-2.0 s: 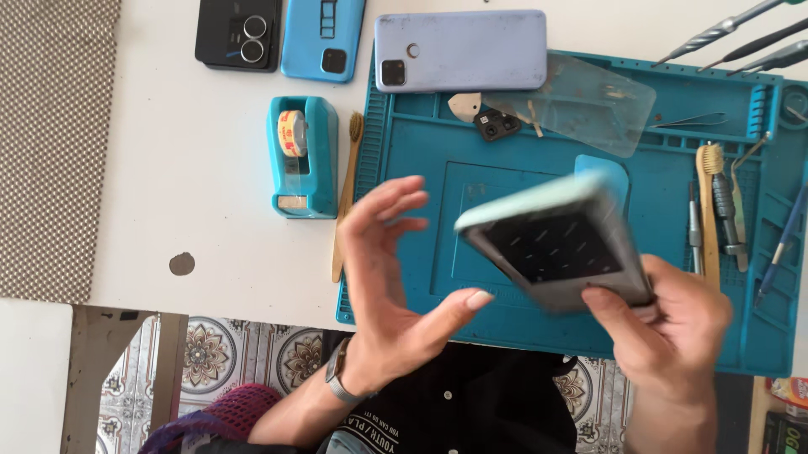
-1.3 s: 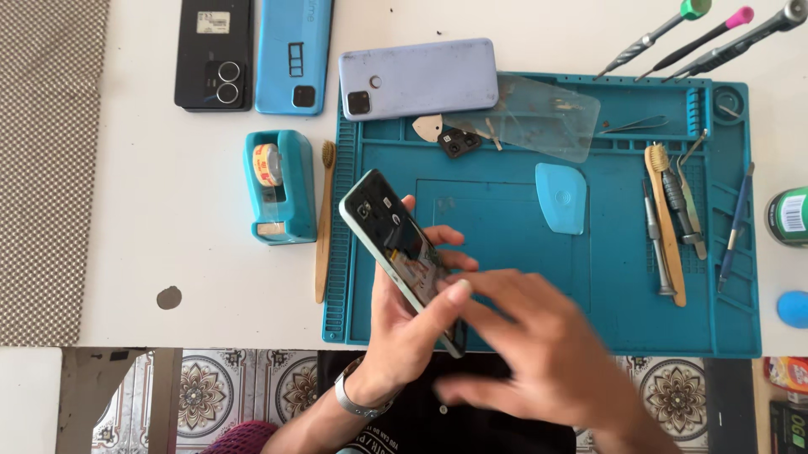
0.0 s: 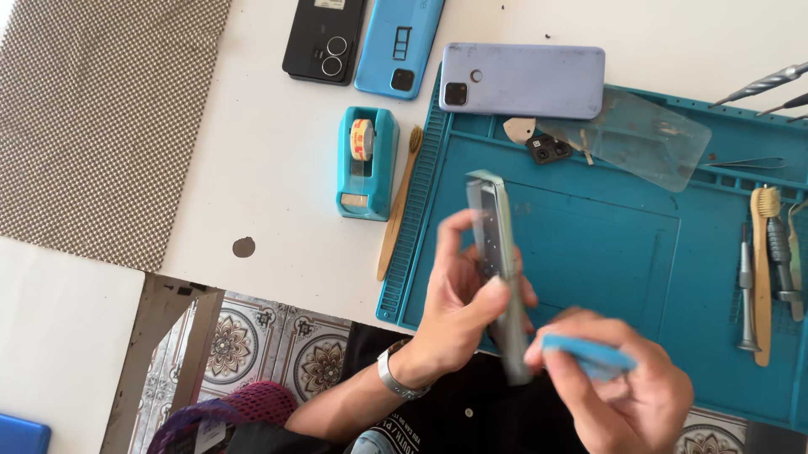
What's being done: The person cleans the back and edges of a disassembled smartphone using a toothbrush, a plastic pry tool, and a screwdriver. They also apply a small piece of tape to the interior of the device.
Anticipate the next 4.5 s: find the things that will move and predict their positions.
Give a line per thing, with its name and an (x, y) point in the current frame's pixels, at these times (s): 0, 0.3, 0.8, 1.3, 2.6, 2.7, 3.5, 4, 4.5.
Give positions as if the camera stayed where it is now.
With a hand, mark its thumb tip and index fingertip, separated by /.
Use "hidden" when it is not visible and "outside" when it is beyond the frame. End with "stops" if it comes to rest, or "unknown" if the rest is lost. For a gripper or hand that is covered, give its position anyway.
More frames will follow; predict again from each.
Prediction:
disassembled green-framed smartphone: (500, 275) (487, 239) (485, 261) (514, 275) (511, 273) (512, 272) (531, 278) (508, 275) (510, 275)
blue plastic pry tool: (588, 354) (626, 293) (598, 313) (564, 318) (561, 317) (564, 318) (587, 309) (558, 317) (563, 312)
left hand: (501, 282)/(496, 218) (508, 273)/(461, 218) (448, 253)/(480, 215) (493, 260)/(526, 211) (493, 262)/(513, 208) (496, 260)/(511, 206) (508, 266)/(519, 207) (492, 266)/(500, 203) (492, 264)/(498, 205)
right hand: (552, 344)/(557, 327) (557, 283)/(605, 269) (566, 297)/(579, 284) (529, 302)/(527, 287) (528, 300)/(528, 295) (528, 299)/(530, 297) (560, 317)/(557, 260) (548, 315)/(566, 293) (543, 305)/(554, 301)

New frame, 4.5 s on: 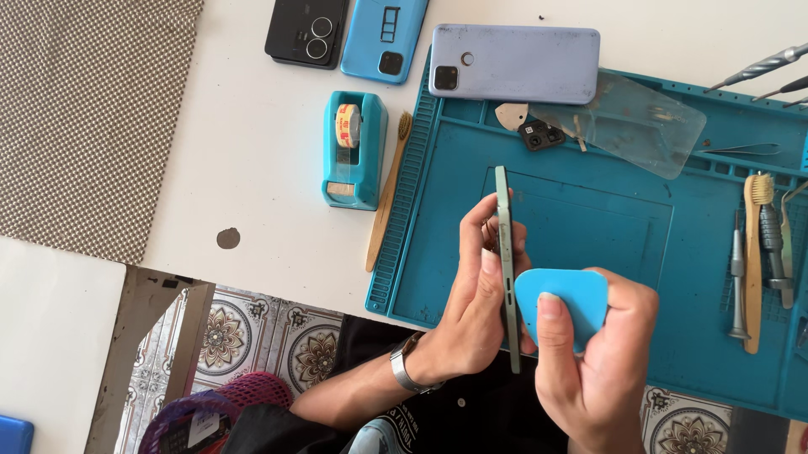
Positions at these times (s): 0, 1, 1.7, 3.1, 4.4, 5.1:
disassembled green-framed smartphone: (508, 267) (490, 258) (513, 264) (507, 255) (501, 223) (453, 229)
blue plastic pry tool: (562, 306) (537, 315) (540, 364) (488, 371) (620, 302) (588, 279)
left hand: (489, 255)/(497, 194) (467, 235)/(496, 191) (496, 239)/(513, 197) (488, 224)/(535, 211) (512, 251)/(452, 188) (469, 275)/(410, 188)
right hand: (542, 299)/(553, 294) (518, 315)/(541, 290) (523, 374)/(545, 345) (479, 370)/(496, 373) (619, 291)/(599, 291) (640, 309)/(655, 272)

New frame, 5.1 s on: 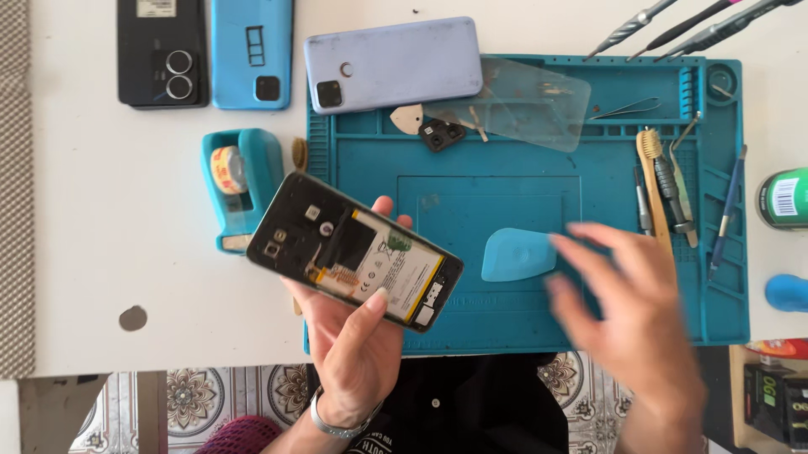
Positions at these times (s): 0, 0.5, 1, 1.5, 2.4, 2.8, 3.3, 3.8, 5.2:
dark gray ribbed screwdriver: (668, 187) (669, 186) (661, 272) (529, 305) (479, 252) (475, 252) (473, 249) (478, 254) (521, 283)
left hand: (381, 300)/(300, 218) (372, 289)/(335, 216) (367, 278)/(326, 212) (376, 278)/(339, 214) (380, 266)/(337, 214) (380, 266)/(334, 216) (377, 263)/(337, 214) (381, 263)/(336, 212) (380, 258)/(345, 212)
right hand: (563, 278)/(568, 241) (673, 221)/(698, 223) (694, 292)/(703, 274) (537, 308)/(560, 268) (466, 266)/(521, 243) (464, 258)/(517, 238) (468, 268)/(527, 241) (468, 262)/(530, 235) (551, 305)/(516, 305)

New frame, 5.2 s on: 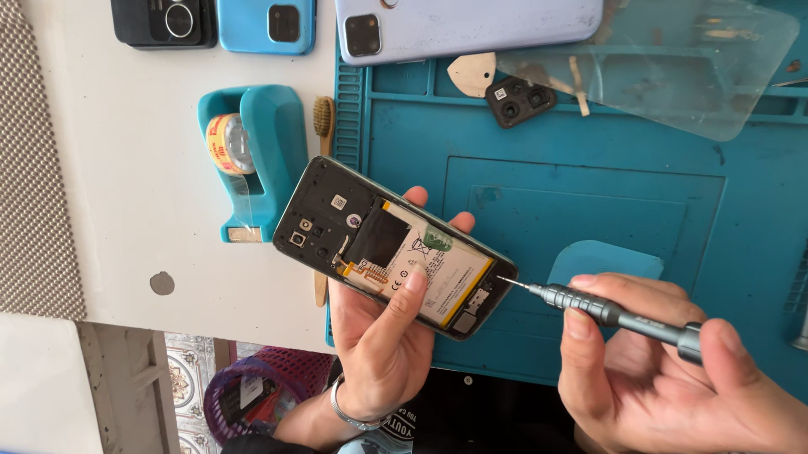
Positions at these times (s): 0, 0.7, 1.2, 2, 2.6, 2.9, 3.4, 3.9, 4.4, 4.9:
disassembled green-framed smartphone: (396, 248) (392, 250) (399, 294) (400, 285) (396, 263) (403, 267) (408, 275) (424, 305) (422, 340) (424, 349)
blue plastic pry tool: (603, 265) (603, 265) (603, 265) (603, 265) (603, 265) (603, 265) (603, 265) (670, 304) (533, 345) (523, 352)
dark gray ribbed screwdriver: (610, 314) (575, 314) (600, 315) (606, 306) (612, 321) (664, 303) (759, 271) (778, 249) stops
left hand: (415, 275)/(376, 198) (423, 281)/(385, 209) (451, 312)/(398, 249) (448, 310)/(374, 249) (439, 295)/(365, 220) (432, 301)/(379, 216) (428, 312)/(398, 217) (435, 314)/(431, 251) (413, 351)/(426, 255) (426, 359)/(430, 261)
right hand: (646, 349)/(594, 325) (533, 313)/(642, 332) (590, 344)/(620, 291) (574, 316)/(696, 292) (611, 315)/(650, 308) (735, 301)/(733, 270) (703, 267)/(691, 233) (611, 306)/(686, 282) (525, 351)/(526, 295) (527, 363)/(514, 294)

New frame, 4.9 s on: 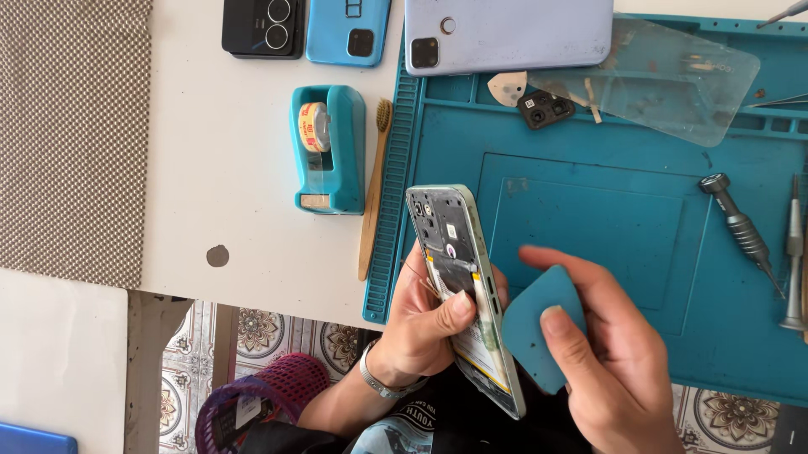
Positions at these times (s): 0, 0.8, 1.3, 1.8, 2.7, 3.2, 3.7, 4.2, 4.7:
disassembled green-framed smartphone: (466, 299) (469, 289) (468, 264) (470, 256) (473, 248) (473, 253) (478, 248) (476, 243) (447, 211)
blue plastic pry tool: (543, 327) (547, 327) (556, 341) (565, 338) (573, 336) (568, 329) (570, 320) (561, 317) (574, 442)
left hand: (470, 298)/(470, 234) (469, 284)/(467, 226) (473, 250)/(475, 213) (475, 243)/(474, 203) (471, 236)/(476, 204) (477, 236)/(476, 198) (481, 234)/(480, 194) (474, 222)/(482, 193) (437, 199)/(451, 176)
right hand: (550, 316)/(538, 265) (543, 315)/(524, 279) (546, 336)/(529, 293) (553, 336)/(559, 292) (573, 324)/(548, 308) (564, 318)/(543, 306) (565, 308)/(543, 300) (544, 338)/(537, 320) outside

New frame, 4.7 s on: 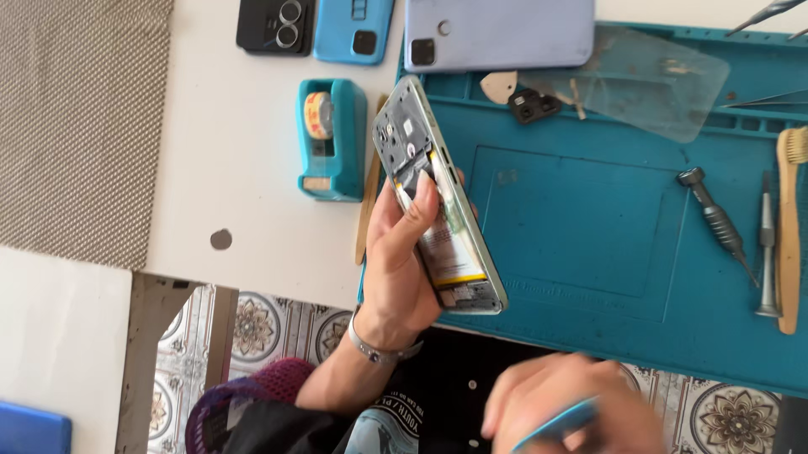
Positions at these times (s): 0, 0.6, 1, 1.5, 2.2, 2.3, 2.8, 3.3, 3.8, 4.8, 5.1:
disassembled green-framed smartphone: (439, 199) (460, 221) (458, 216) (453, 214) (436, 192) (440, 192) (453, 207) (468, 196) (458, 190) (462, 193) (437, 201)
blue plastic pry tool: (558, 425) (553, 321) (560, 306) (550, 309) (547, 295) (555, 286) (566, 276) (567, 273) (553, 291) (621, 296) (618, 305)
left hand: (430, 186)/(443, 169) (462, 211)/(470, 180) (468, 205)/(464, 168) (460, 196)/(459, 165) (425, 176)/(432, 158) (423, 176)/(427, 153) (443, 179)/(470, 138) (454, 164)/(480, 120) (448, 165)/(468, 109) (514, 243)/(422, 172) (490, 233)/(396, 176)
right hand: (551, 428)/(520, 418) (542, 310)/(512, 315) (533, 296)/(514, 300) (524, 303)/(512, 307) (533, 286)/(521, 290) (536, 280)/(531, 280) (572, 266)/(550, 266) (563, 279)/(543, 256) (542, 294)/(528, 285) (602, 278)/(604, 275) (601, 287)/(599, 280)

